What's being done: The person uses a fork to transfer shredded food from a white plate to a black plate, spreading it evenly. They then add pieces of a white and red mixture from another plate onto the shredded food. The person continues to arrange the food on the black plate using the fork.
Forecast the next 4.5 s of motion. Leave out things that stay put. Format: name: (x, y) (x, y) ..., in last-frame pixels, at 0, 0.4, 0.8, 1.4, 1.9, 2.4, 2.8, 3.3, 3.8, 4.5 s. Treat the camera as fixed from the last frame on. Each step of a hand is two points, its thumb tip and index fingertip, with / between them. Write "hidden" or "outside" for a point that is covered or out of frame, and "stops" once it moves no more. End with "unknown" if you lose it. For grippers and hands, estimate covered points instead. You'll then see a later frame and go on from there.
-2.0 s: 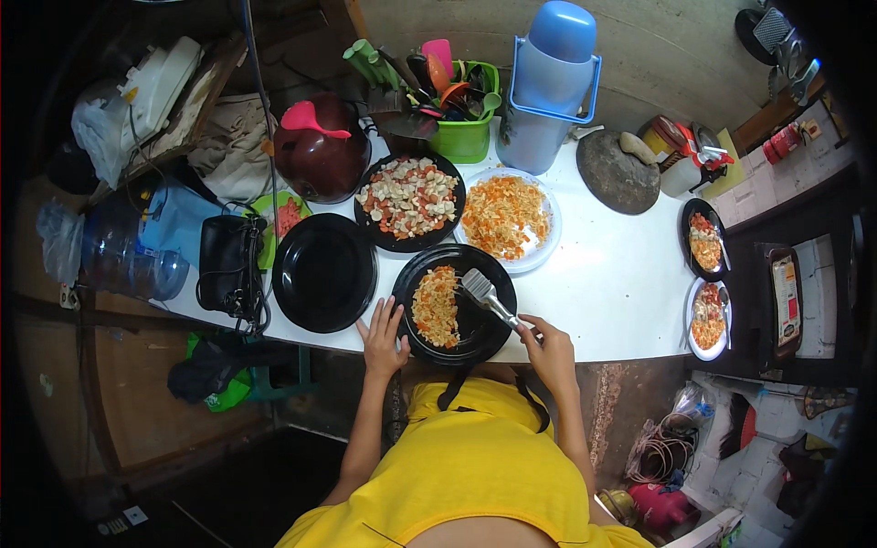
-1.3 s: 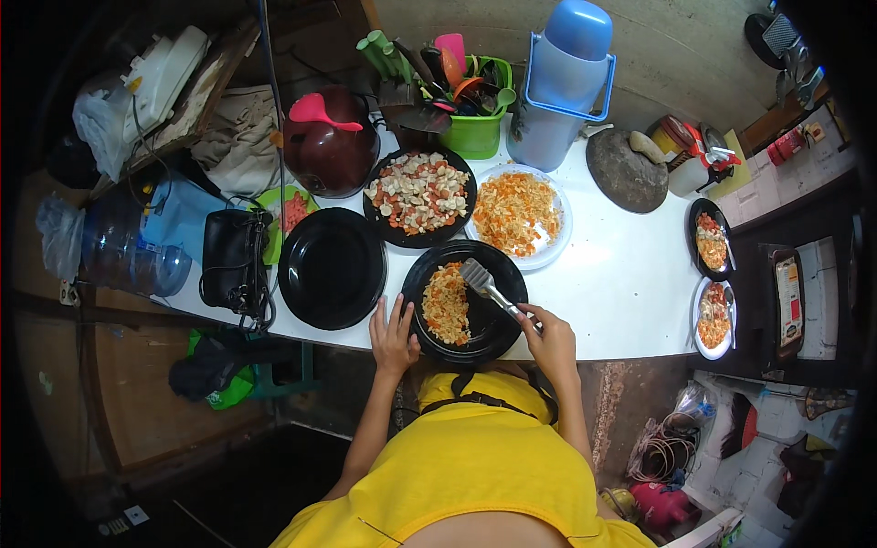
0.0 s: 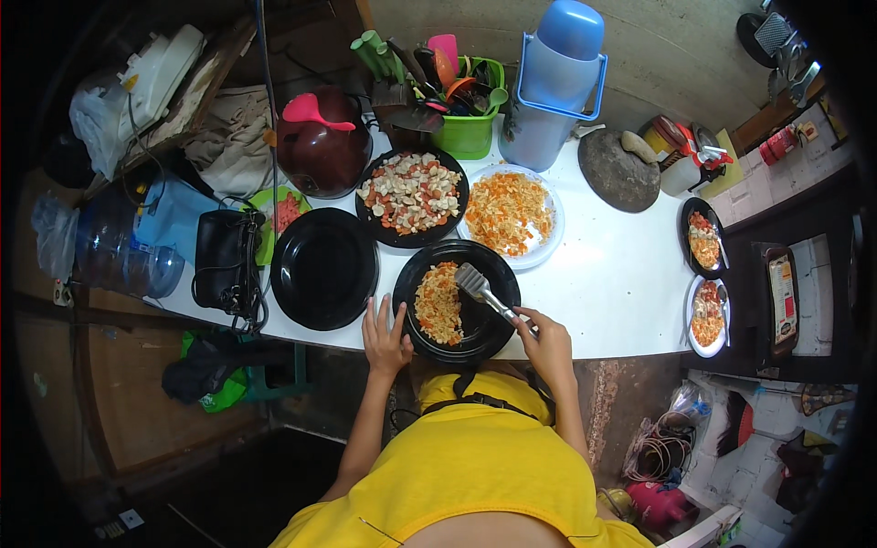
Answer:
metal tongs: (492, 291) (493, 286) (555, 253) (541, 221) (528, 217) (526, 223) (524, 223) (529, 227) (538, 221) (472, 303)

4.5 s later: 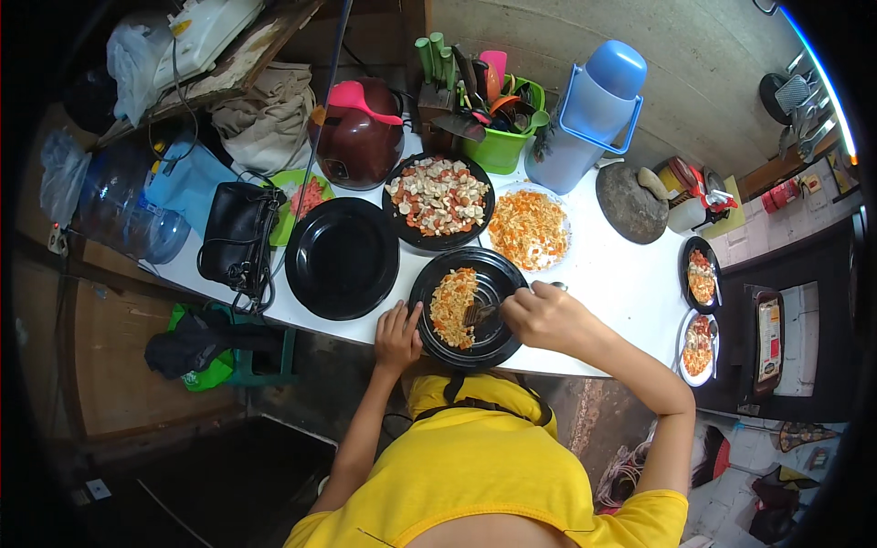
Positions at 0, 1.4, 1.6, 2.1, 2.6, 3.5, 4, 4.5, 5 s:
metal tongs: (495, 308) (562, 241) (543, 234) (533, 232) (533, 235) (547, 231) (491, 315) (479, 318) (466, 313)
right hand: (523, 315)/(531, 314) (580, 235)/(583, 240) (559, 225)/(562, 229) (543, 223)/(545, 226) (543, 229)/(547, 231) (568, 232)/(572, 233) (519, 321)/(526, 321) (504, 323)/(509, 322) (492, 319)/(498, 317)

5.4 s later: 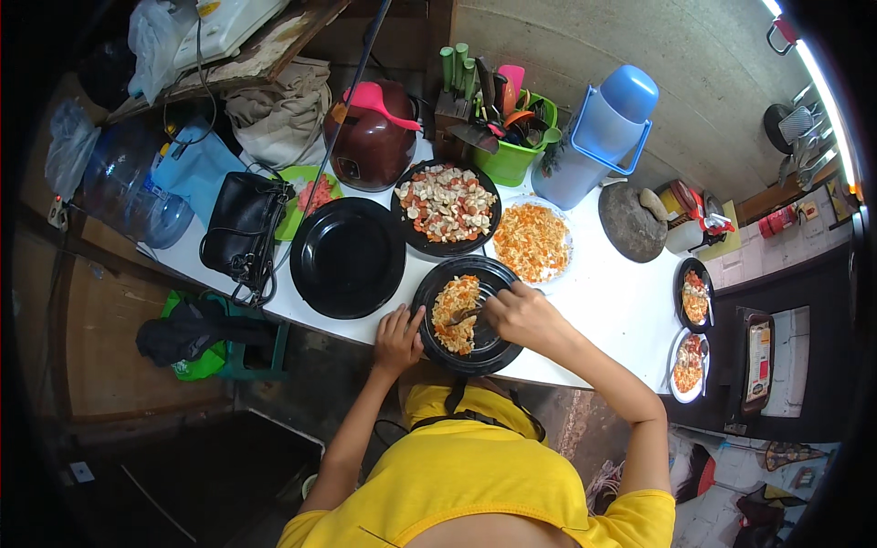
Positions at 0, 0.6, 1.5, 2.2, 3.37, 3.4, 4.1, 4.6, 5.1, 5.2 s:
metal tongs: (474, 311) (511, 217) (516, 232) (509, 277) (507, 254) (507, 251) (464, 186) (493, 198) (425, 188) (420, 188)
right hand: (500, 314)/(504, 312) (535, 214)/(535, 215) (545, 235)/(547, 233) (534, 260)/(531, 258) (532, 243)/(526, 239) (534, 238)/(529, 234) (484, 195)/(485, 193) (518, 204)/(517, 203) (441, 184)/(447, 184) (442, 186)/(449, 186)

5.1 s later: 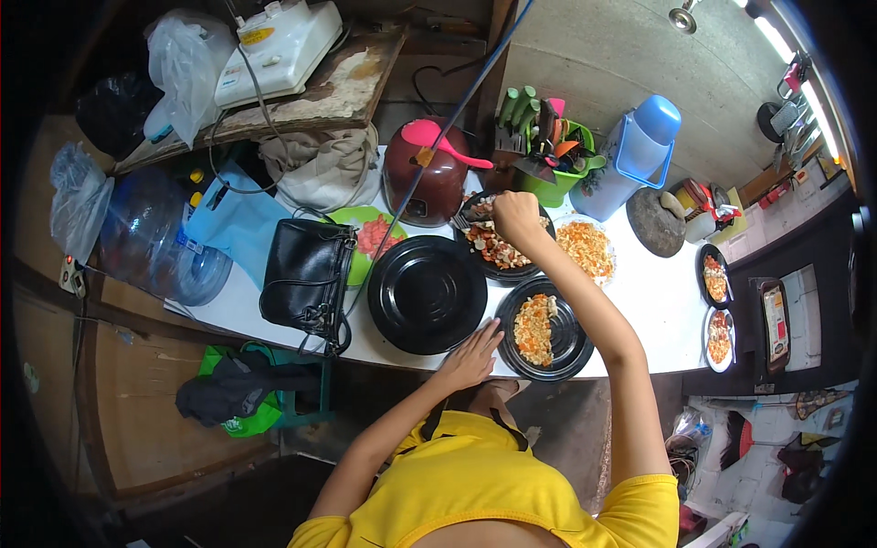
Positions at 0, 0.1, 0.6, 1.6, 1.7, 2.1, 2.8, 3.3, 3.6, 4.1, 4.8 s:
right hand: (500, 214)/(505, 213) (501, 216)/(507, 215) (513, 212)/(516, 210) (508, 204)/(514, 197) (499, 206)/(507, 198) (490, 213)/(496, 210) (519, 217)/(518, 216) (509, 207)/(510, 203) (504, 197)/(503, 191) (514, 204)/(518, 202) (511, 201)/(511, 197)

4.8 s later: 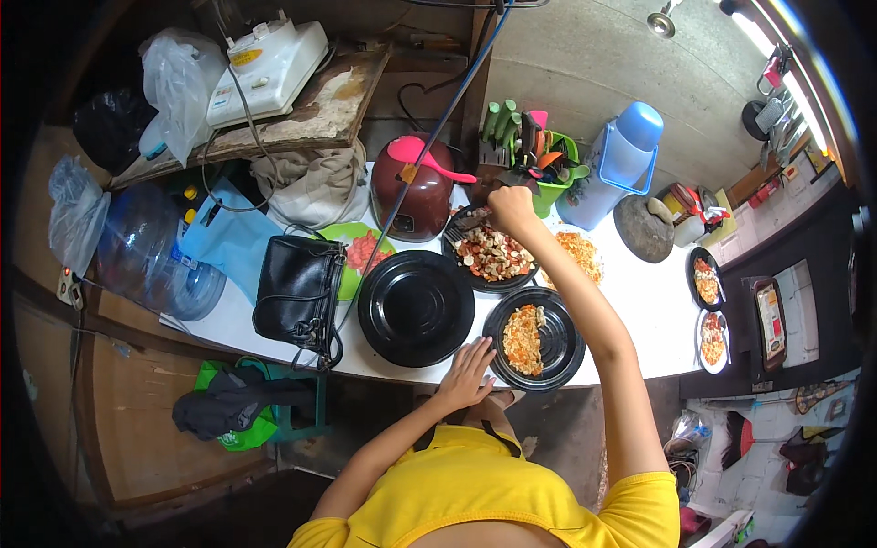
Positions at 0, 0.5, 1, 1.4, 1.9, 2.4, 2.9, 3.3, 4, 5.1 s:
metal tongs: (476, 222) (472, 225) (486, 219) (565, 301) (568, 346) (564, 343) (573, 346) (573, 347) (603, 308) (543, 260)
left hand: (492, 378)/(493, 350) (491, 378)/(491, 349) (491, 378)/(491, 348) (490, 378)/(492, 350) (485, 376)/(488, 348) (482, 372)/(482, 345) stops
right hand: (498, 214)/(499, 210) (484, 210)/(487, 201) (506, 214)/(509, 213) (588, 308)/(591, 306) (588, 353)/(592, 357) (581, 352)/(587, 354) (590, 351)/(597, 355) (593, 355)/(598, 356) (615, 322)/(621, 309) (568, 270)/(568, 270)

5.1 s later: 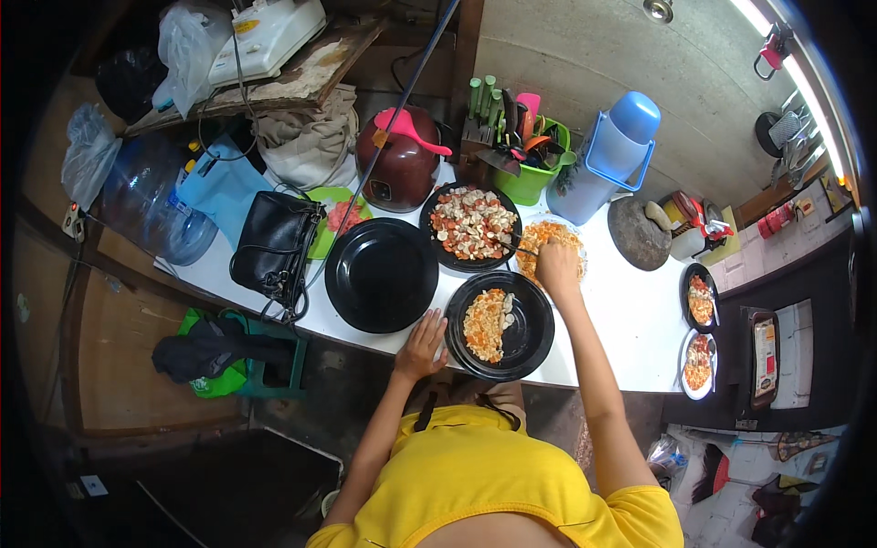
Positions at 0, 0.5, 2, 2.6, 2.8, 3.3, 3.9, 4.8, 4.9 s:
metal tongs: (521, 247) (510, 258) (512, 259) (521, 249) (521, 240) (516, 236) (524, 227) (513, 230) (528, 227)
right hand: (545, 261)/(546, 261) (516, 275)/(524, 276) (525, 278)/(530, 279) (530, 261)/(536, 262) (531, 257)/(535, 265) (526, 253)/(527, 267) (534, 247)/(539, 234) (537, 247)/(535, 234) (543, 246)/(543, 234)

